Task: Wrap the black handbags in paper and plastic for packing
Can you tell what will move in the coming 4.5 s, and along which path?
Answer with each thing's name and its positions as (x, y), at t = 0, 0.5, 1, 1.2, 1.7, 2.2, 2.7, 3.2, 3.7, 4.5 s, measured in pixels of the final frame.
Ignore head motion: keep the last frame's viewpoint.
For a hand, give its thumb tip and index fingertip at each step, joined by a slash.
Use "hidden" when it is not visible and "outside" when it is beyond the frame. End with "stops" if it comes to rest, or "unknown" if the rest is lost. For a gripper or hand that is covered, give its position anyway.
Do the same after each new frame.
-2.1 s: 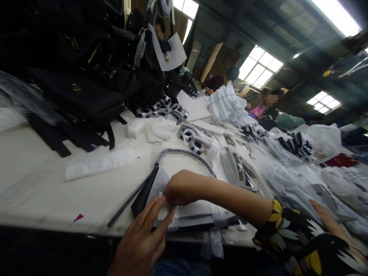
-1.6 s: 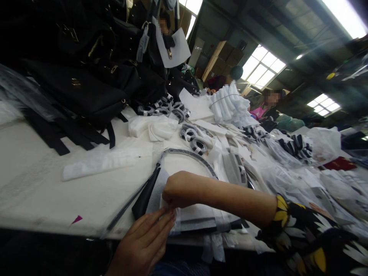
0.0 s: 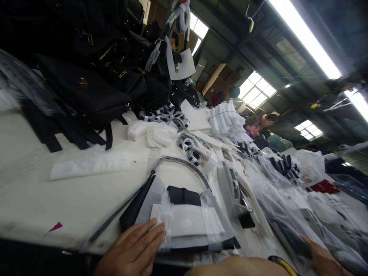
black handbag wrapped in white paper: (179, 216) (180, 217) (174, 211) (180, 228) (179, 227) (180, 219) (178, 216) (183, 219) (180, 217) (181, 216)
left hand: (151, 249)/(165, 235) (152, 252)/(166, 235) (150, 250)/(166, 236) (149, 248)/(167, 235) (148, 251)/(166, 239) (148, 249)/(166, 238) (148, 246)/(165, 237) (150, 250)/(166, 238) (149, 248)/(166, 237) (149, 200)/(146, 182)

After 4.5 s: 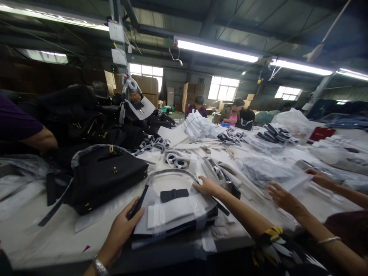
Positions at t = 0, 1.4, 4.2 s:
black handbag wrapped in white paper: (174, 210) (167, 187) hidden
coiled strap in plastic wrap: (181, 163) (196, 150) hidden
left hand: (141, 205)/(139, 196) (129, 165)/(145, 169) unknown
right hand: (193, 185)/(199, 178) (196, 153)/(192, 152) unknown

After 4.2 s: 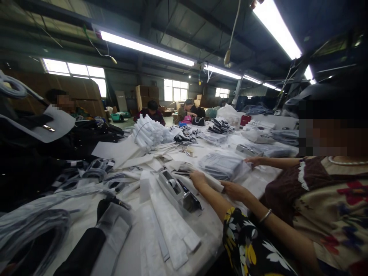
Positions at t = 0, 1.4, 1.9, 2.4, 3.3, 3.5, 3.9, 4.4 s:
coiled strap in plastic wrap: hidden hidden hidden (10, 263) outside outside (14, 266) outside
cardboard strip: hidden (210, 208) (212, 209) (120, 261) (97, 261) (63, 269) (30, 272) outside

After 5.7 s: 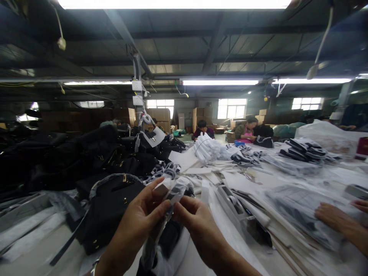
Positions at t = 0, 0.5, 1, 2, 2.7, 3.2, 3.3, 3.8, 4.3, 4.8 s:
black handbag wrapped in white paper: (171, 244) (172, 249) (176, 253) hidden hidden hidden hidden (176, 241) (172, 251) (172, 248)
coiled strap in plastic wrap: (179, 190) (185, 192) (186, 193) hidden hidden hidden hidden (171, 195) (170, 194) (174, 193)
cardboard strip: (168, 194) (167, 197) (171, 204) hidden hidden hidden hidden (167, 198) (166, 196) (170, 198)
left hand: (171, 199)/(164, 179) (169, 202)/(170, 194) (167, 215)/(172, 192) unknown
right hand: (175, 204)/(167, 196) (171, 205)/(169, 197) (175, 198)/(167, 203) (224, 198)/(220, 194) (251, 198)/(248, 206) (254, 226)/(258, 233) (254, 226)/(257, 233) (255, 227)/(258, 235) (257, 228)/(260, 239) (211, 236)/(206, 230)

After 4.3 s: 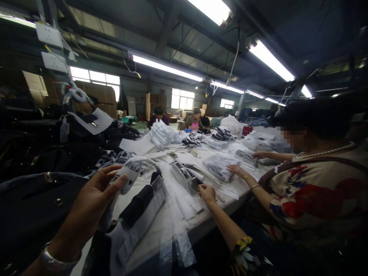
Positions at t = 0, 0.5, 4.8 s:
black handbag wrapped in white paper: (138, 215) (139, 213) (139, 200)
right hand: (197, 184)/(199, 190) (169, 189)/(166, 189) (162, 151)/(162, 150)

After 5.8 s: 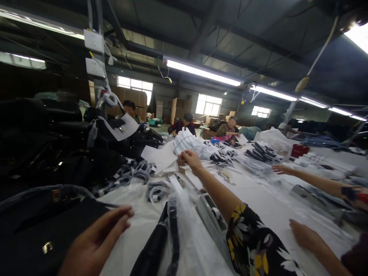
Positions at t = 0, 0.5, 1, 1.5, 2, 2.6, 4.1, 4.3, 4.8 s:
brown hang tag with string: (182, 161) (170, 183) (183, 173) (206, 184) (220, 220) (205, 207) (210, 222) (217, 227) outside
right hand: (181, 151)/(181, 155) (170, 157)/(169, 156) (172, 155)/(170, 153) (187, 150)/(178, 149) (210, 167)/(184, 163) (218, 202)/(206, 186) (225, 237)/(213, 237) (222, 230)/(215, 232) (225, 263)/outside

